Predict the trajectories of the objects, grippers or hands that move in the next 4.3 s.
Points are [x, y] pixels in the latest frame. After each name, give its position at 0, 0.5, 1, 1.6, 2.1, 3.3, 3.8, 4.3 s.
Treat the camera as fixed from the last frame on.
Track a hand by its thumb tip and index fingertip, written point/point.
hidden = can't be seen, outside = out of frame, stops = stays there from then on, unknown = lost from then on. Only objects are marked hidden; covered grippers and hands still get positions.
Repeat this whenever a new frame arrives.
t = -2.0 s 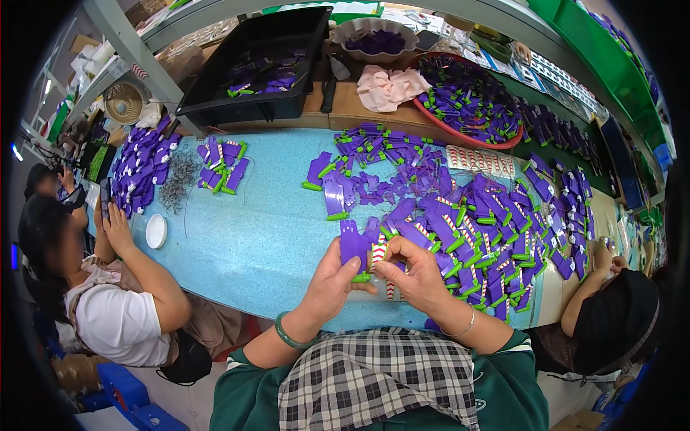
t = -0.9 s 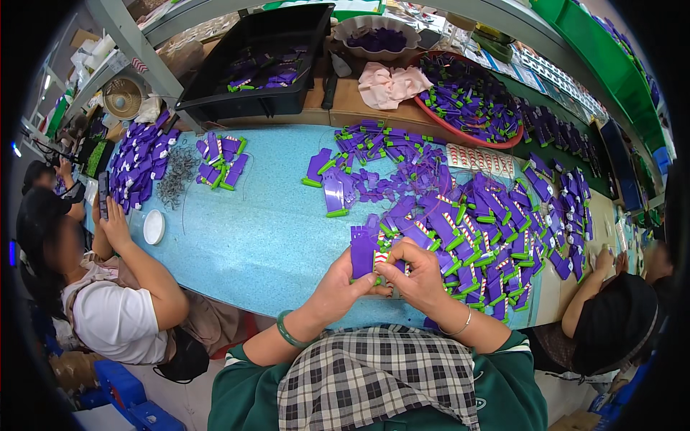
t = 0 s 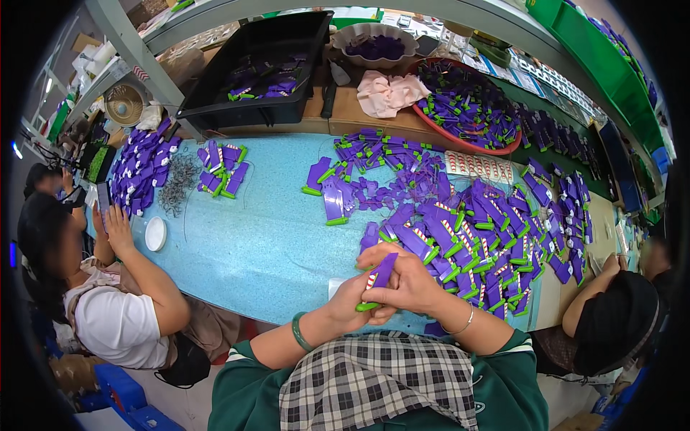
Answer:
purple toy body with green base: [378, 280] [364, 281] [377, 295] [377, 283] [401, 233] [383, 255] [387, 277] [348, 271]
red and white chevron sticker: [372, 279] [377, 273] [382, 276] [388, 279] [412, 233] [397, 252] [397, 272] [361, 269]
small purple and green toy part: hidden hidden hidden hidden hidden [355, 252] [367, 271] [371, 269]
left hand: [381, 272]/[388, 293] [364, 277]/[364, 271] [365, 295]/[368, 299] [364, 279]/[370, 277] [352, 176]/[345, 172] [357, 260]/[354, 247] [363, 282]/[365, 270] [367, 278]/[364, 271]
right hand: [365, 297]/[366, 265] [395, 256]/[379, 244] [370, 268]/[384, 280] [400, 284]/[404, 290] [411, 246]/[405, 234] [396, 269]/[393, 245] [404, 288]/[388, 273] [383, 275]/[371, 257]

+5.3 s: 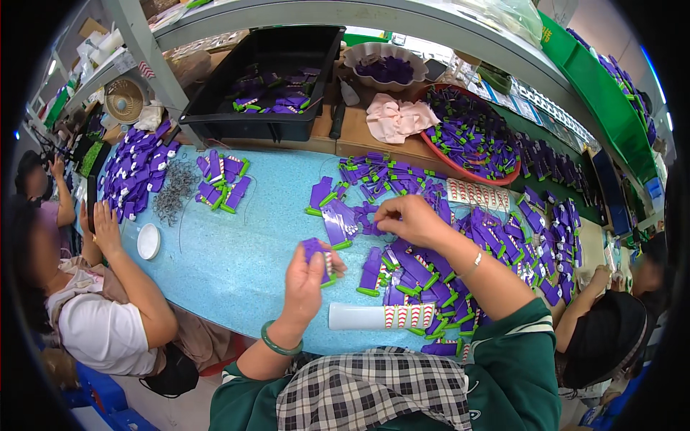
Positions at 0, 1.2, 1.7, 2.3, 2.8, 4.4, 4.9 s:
purple toy body with green base: [317, 260] [420, 291] hidden hidden hidden hidden hidden
purple toy body with green base: [334, 227] [334, 227] [309, 221] [353, 291] [354, 292] [368, 291] [371, 291]
red and white chevron sticker: [329, 262] [430, 294] hidden hidden hidden hidden hidden
left hand: [318, 252]/[327, 249] [376, 264]/[359, 254] [318, 232]/[312, 218] [361, 301]/[368, 295] [371, 301]/[372, 299] [377, 307]/[383, 283] [383, 308]/[387, 286]
right hand: [380, 229]/[379, 222] [427, 267]/[431, 265] [389, 316]/[391, 312] [386, 314]/[389, 307] [385, 299]/[389, 289] [381, 298]/[392, 299] [384, 299]/[397, 303]

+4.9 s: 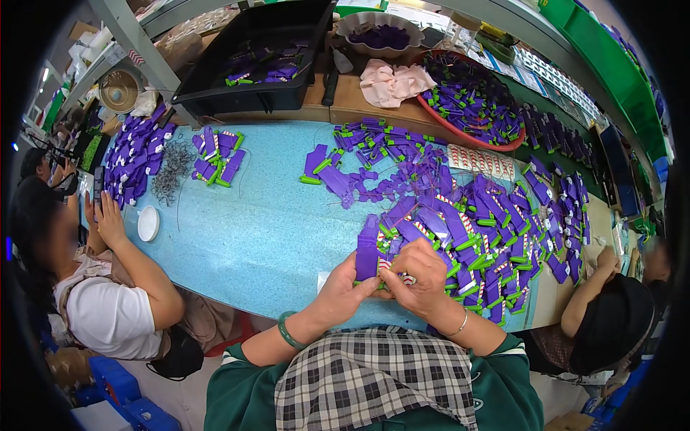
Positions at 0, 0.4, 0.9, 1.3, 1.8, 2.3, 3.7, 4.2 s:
purple toy body with green base: [367, 260] [366, 269] [373, 263] [373, 275] [377, 276] [423, 218] [349, 264] [273, 218]
red and white chevron sticker: [384, 266] [370, 267] [375, 268] [379, 269] [385, 269] [433, 220] [362, 266] [292, 221]
left hand: [380, 278]/[385, 255] [363, 260]/[377, 281] [364, 278]/[363, 274] [360, 281]/[365, 291] [358, 275]/[364, 275] [349, 175]/[343, 169] [363, 276]/[365, 266] [287, 218]/[287, 209]
right hand: [380, 268]/[394, 272] [362, 280]/[367, 249] [393, 250]/[375, 237] [379, 259]/[385, 268] [382, 287]/[389, 308] [417, 231]/[418, 227] [383, 278]/[372, 262] [391, 182]/[391, 179]

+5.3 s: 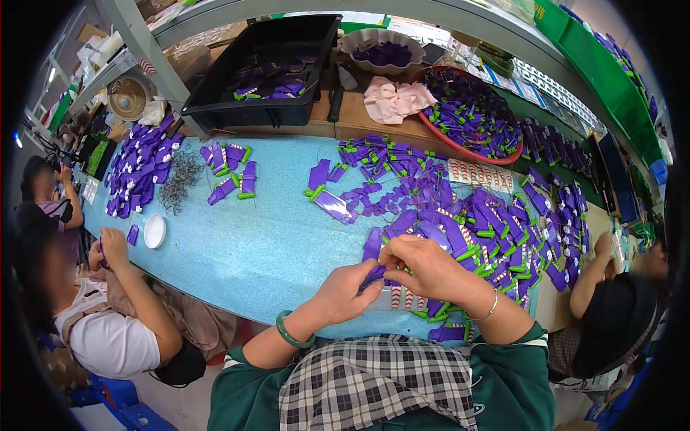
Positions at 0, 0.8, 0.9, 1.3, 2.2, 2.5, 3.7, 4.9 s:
purple toy body with green base: [372, 279] [430, 263] hidden hidden hidden hidden hidden hidden
purple toy body with green base: [332, 206] [332, 206] [329, 206] [314, 207] [358, 269] [364, 270] [364, 267] [371, 279]
red and white chevron sticker: hidden hidden hidden hidden [373, 260] [380, 259] [381, 269] [380, 276]
left hand: [383, 285]/[378, 273] [362, 245]/[367, 231] [336, 218]/[344, 203] [316, 217]/[321, 210] [370, 273]/[374, 270] [369, 276]/[375, 264] [378, 285]/[381, 263] [367, 286]/[363, 291]
right hand: [389, 274]/[389, 260] [433, 238]/[435, 233] [450, 224]/[455, 216] [397, 295]/[397, 289] [381, 282]/[384, 271] [381, 275]/[383, 272] [377, 279]/[389, 279] [384, 268]/[375, 266]

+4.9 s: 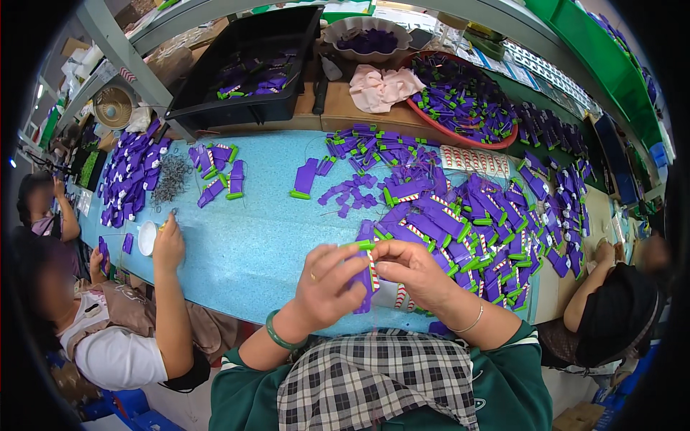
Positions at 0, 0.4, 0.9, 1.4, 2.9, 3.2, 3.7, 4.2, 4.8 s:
purple toy body with green base: [361, 278] [375, 299] [375, 290] [403, 236] [346, 268] [339, 279] [223, 255] [346, 259] [361, 273]
red and white chevron sticker: [373, 273] [378, 277] [384, 281] [416, 236] [352, 259] [309, 257] [235, 250] hidden hidden
small purple plastic clip: hidden hidden hidden hidden hidden hidden [326, 199] [356, 255] hidden
left hand: [360, 283]/[356, 289] [363, 303]/[365, 313] [362, 294]/[363, 295] [332, 172]/[329, 165] [351, 274]/[356, 262] [347, 287]/[349, 284] [218, 246]/[226, 236] [348, 262]/[353, 263] [368, 279]/[367, 275]
right hand: [377, 264]/[367, 262] [364, 272]/[373, 283] [390, 296]/[400, 320] [401, 246]/[398, 230] [371, 290]/[362, 267] [357, 286]/[361, 273] [348, 212]/[346, 209] [361, 252]/[359, 248] [365, 269]/[372, 264]

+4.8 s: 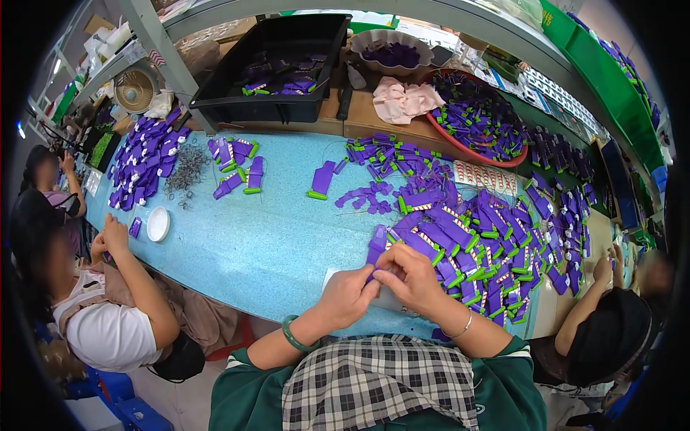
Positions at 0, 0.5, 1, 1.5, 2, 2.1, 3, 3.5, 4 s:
purple toy body with green base: [373, 275] [441, 249] [445, 232] stops
purple toy body with green base: [321, 180] [321, 180] [325, 186] [373, 279] [365, 271] [369, 265] [372, 263] [379, 272] [390, 293]
red and white chevron sticker: hidden [452, 252] [454, 235] stops
red and white chevron sticker: hidden hidden hidden [390, 294] [388, 267] [386, 271] [389, 267] [394, 277] [379, 297]
left hand: [379, 281]/[377, 277] [357, 214]/[348, 200] [319, 205]/[318, 198] [381, 291]/[384, 281] [378, 280]/[381, 273] [376, 276]/[381, 263] [382, 285]/[387, 255] [384, 286]/[393, 277] [392, 286]/[400, 313]
right hand: [377, 271]/[385, 266] [437, 227]/[442, 220] [418, 295]/[416, 291] [401, 294]/[404, 290] [392, 282]/[396, 268] [388, 280]/[393, 272] [385, 280]/[394, 277] [383, 286]/[394, 267] [387, 285]/[378, 278]

